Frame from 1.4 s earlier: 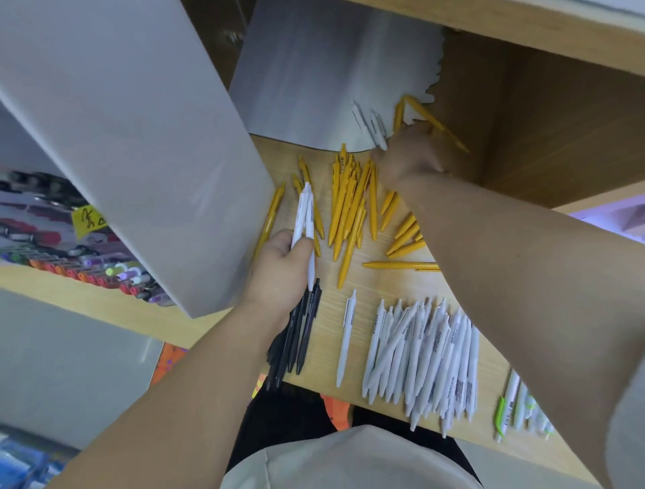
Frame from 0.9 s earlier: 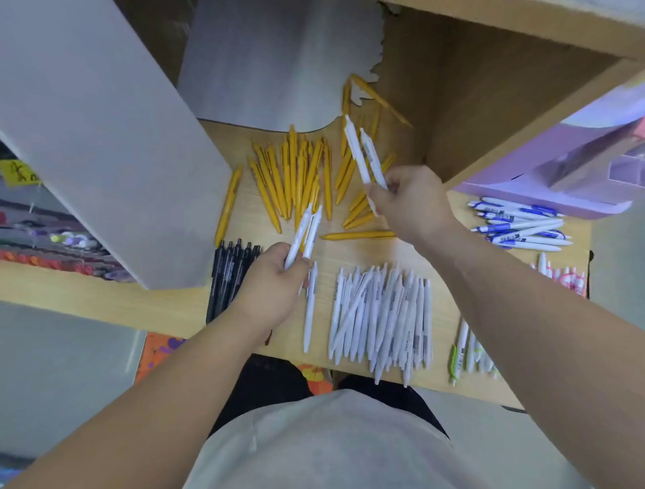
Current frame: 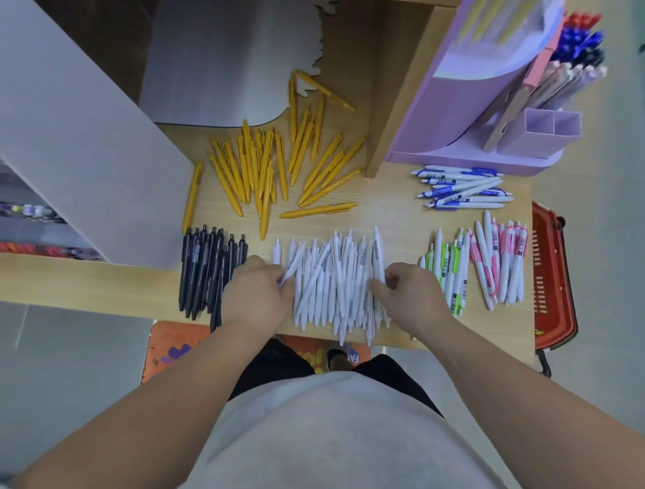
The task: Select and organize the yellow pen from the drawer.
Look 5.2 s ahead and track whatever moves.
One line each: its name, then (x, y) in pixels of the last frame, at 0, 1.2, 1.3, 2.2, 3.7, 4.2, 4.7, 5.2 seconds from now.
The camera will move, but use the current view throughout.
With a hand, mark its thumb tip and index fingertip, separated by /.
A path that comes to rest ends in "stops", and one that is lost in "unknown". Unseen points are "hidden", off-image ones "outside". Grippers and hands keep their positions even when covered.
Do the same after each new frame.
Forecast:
bunch of yellow pens: (248, 169) (248, 169) (248, 169) (248, 169) (267, 151) (269, 158) (264, 159) (262, 159)
bunch of yellow pens: (328, 173) (328, 173) (328, 173) (328, 173) (318, 152) (318, 154) (325, 160) (313, 172)
left hand: (289, 276)/(276, 292) (298, 275)/(292, 272) (300, 271)/(291, 268) (232, 215)/(221, 197) (285, 160)/(240, 144) (279, 183)/(249, 151) (273, 190)/(252, 164) (269, 178)/(250, 155)
right hand: (372, 279)/(396, 294) (366, 279)/(378, 273) (366, 277)/(378, 277) (345, 205)/(354, 200) (289, 192)/(309, 156) (293, 184)/(317, 175) (297, 184)/(312, 197) (310, 123)/(321, 141)

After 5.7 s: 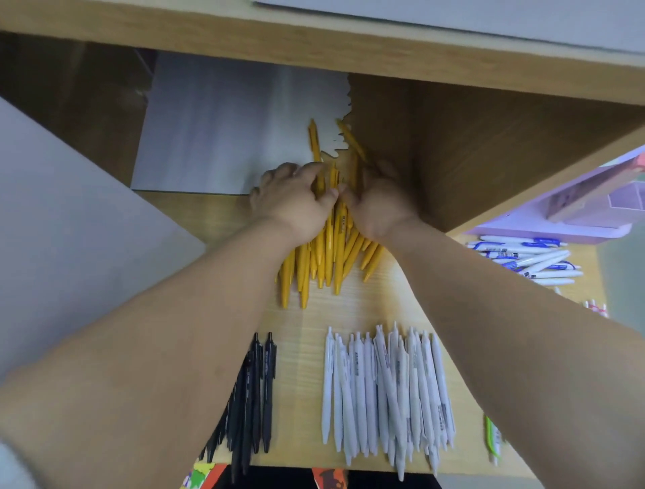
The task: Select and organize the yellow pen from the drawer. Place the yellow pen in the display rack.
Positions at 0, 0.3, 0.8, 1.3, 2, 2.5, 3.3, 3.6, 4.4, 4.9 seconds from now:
bunch of yellow pens: (302, 252) (307, 245) (303, 244) (291, 241) (303, 235) (298, 236) (307, 235) (309, 234) (289, 289) outside
bunch of yellow pens: (355, 242) (368, 231) (374, 232) (357, 225) (345, 223) (343, 228) (347, 229) (353, 231) (426, 278) outside
left hand: (334, 182)/(319, 158) (335, 169)/(326, 166) (320, 155)/(311, 134) (280, 274)/(273, 257) (311, 238)/(290, 235) (307, 239)/(305, 236) (335, 238)/(312, 236) (320, 243)/(309, 242) (316, 285)/(326, 273) outside
right hand: (341, 183)/(363, 168) (359, 245)/(378, 222) (354, 264)/(375, 240) (353, 256)/(373, 239) (343, 232)/(352, 239) (322, 223)/(347, 234) (328, 239)/(341, 247) (339, 237)/(348, 250) (397, 273)/(388, 286) outside

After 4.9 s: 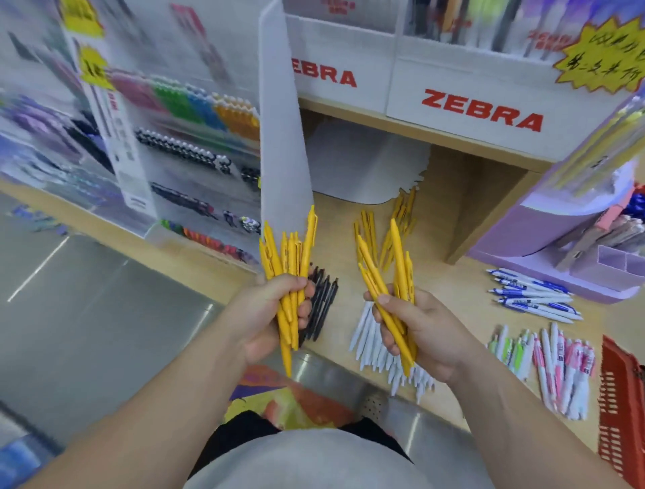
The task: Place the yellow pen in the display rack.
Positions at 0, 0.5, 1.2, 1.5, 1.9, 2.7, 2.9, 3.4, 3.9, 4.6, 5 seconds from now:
bunch of yellow pens: (287, 287) outside outside outside outside outside outside outside outside outside outside
bunch of yellow pens: (391, 297) (103, 352) outside outside outside outside outside outside outside outside outside
left hand: (308, 283)/(317, 273) outside/(1, 374) outside outside outside outside outside outside outside outside outside
right hand: (376, 295)/(364, 301) (82, 353)/(89, 358) outside outside outside outside outside outside outside outside outside

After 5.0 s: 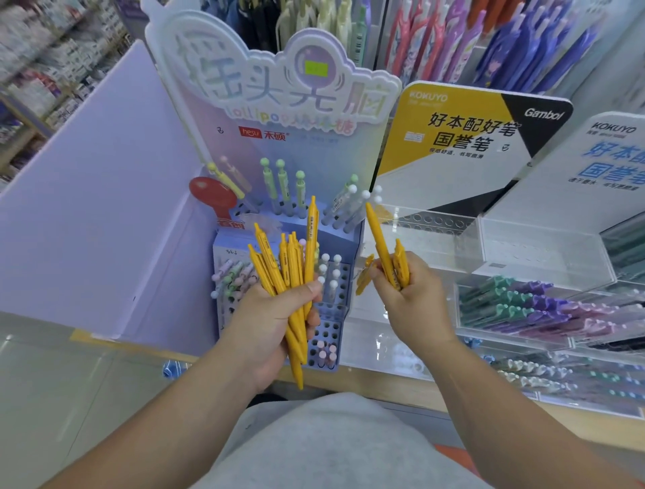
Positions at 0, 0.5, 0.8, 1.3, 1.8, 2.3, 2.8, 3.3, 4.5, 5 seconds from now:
bunch of yellow pens: (288, 287) (304, 284) (343, 277) (358, 274) (363, 282) (344, 284) (295, 285) (288, 288) (324, 286) (317, 292)
bunch of yellow pens: (393, 260) (406, 259) (417, 298) (433, 292) (433, 282) (427, 272) (427, 262) (417, 267) (461, 298) (474, 278)
yellow pen: hidden hidden (396, 294) (402, 310) (394, 340) (374, 330) (381, 282) (374, 282) (363, 294) (363, 294)
yellow pen: (381, 244) (398, 241) (408, 261) (423, 263) (418, 255) (412, 247) (413, 243) (397, 248) (419, 262) (413, 280)
left hand: (318, 285)/(322, 281) (336, 286)/(342, 287) (376, 272)/(389, 271) (391, 276)/(396, 279) (398, 303)/(389, 287) (385, 295)/(375, 294) (330, 281)/(331, 290) (320, 284)/(319, 292) (352, 282)/(357, 292) (346, 287)/(349, 289)
right hand: (375, 267)/(375, 276) (384, 268)/(384, 271) (400, 300)/(397, 315) (417, 295)/(410, 311) (393, 296)/(397, 298) (397, 283)/(393, 291) (401, 261)/(398, 263) (391, 263)/(395, 277) (429, 290)/(429, 287) (439, 280)/(444, 277)

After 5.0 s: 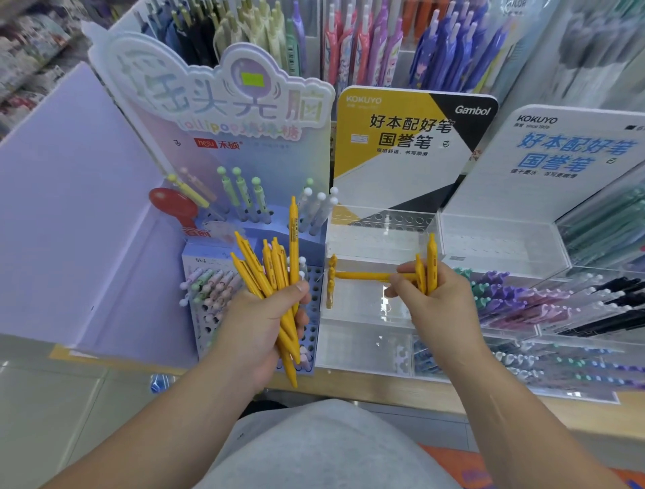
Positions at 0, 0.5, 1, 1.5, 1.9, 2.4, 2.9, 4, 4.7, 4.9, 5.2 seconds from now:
bunch of yellow pens: (276, 292) (269, 288) (264, 283) (264, 284) (278, 286) (270, 294) (264, 291) (256, 287) (264, 287) (272, 289) (274, 291)
bunch of yellow pens: (428, 270) (388, 251) (351, 256) (376, 258) (396, 292) (398, 298) hidden hidden hidden hidden hidden
yellow pen: (371, 276) (355, 269) (337, 271) (343, 268) stops
yellow pen: hidden hidden hidden hidden (387, 287) (391, 303) (360, 288) (342, 278) stops
yellow pen: hidden hidden hidden hidden (399, 277) (400, 278) (393, 269) (367, 269) (389, 274) (381, 282) (357, 277)
left hand: (304, 286)/(308, 287) (299, 281)/(302, 286) (293, 277)/(298, 282) (296, 279)/(298, 287) (309, 281)/(315, 287) (301, 286)/(305, 293) (295, 286)/(297, 291) (288, 281)/(291, 286) (295, 284)/(299, 288) (303, 284)/(306, 290) (305, 286)/(307, 291)
right hand: (396, 274)/(401, 271) (368, 258)/(369, 256) (340, 261)/(348, 274) (359, 263)/(368, 272) (381, 275)/(378, 287) (387, 273)/(370, 288) (361, 271)/(359, 270) (339, 281)/(347, 276) (392, 268)/(383, 285) (378, 268)/(374, 270) (360, 279)/(365, 276)

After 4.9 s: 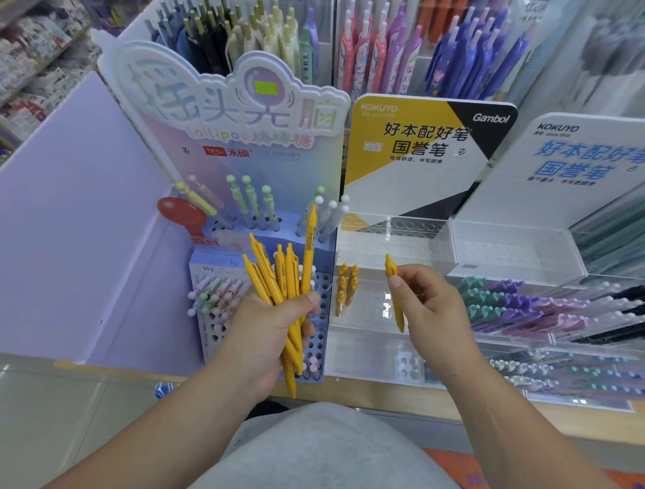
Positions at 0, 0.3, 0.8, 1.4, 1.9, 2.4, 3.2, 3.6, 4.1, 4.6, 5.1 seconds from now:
bunch of yellow pens: (284, 300) (286, 302) (277, 304) (284, 305) (325, 307) (331, 309) (288, 300) (283, 294) (290, 294) (316, 304) (322, 314)
yellow pen: (394, 292) (370, 288) (359, 294) (350, 302) hidden hidden (352, 299) (352, 299) (352, 299) hidden hidden
yellow pen: (308, 252) (310, 254) (301, 255) (317, 257) (375, 289) (383, 297) (396, 259) (371, 276) (363, 277) hidden hidden
yellow pen: hidden hidden hidden hidden hidden hidden hidden hidden hidden (335, 298) (360, 301)
left hand: (315, 295)/(319, 302) (317, 297)/(320, 303) (309, 297)/(313, 303) (316, 305)/(316, 310) (353, 326)/(335, 329) (356, 328)/(330, 337) (317, 288)/(327, 282) (311, 282)/(321, 272) (317, 284)/(324, 275) (353, 315)/(355, 303) (355, 318)/(367, 305)
right hand: (391, 278)/(386, 280) (373, 290)/(378, 287) (358, 296)/(363, 295) (345, 307)/(352, 303) (387, 278)/(383, 283) (396, 278)/(388, 270) (406, 253)/(407, 236) (376, 279)/(373, 258) (362, 279)/(365, 266) (366, 273)/(358, 265) (385, 279)/(370, 278)

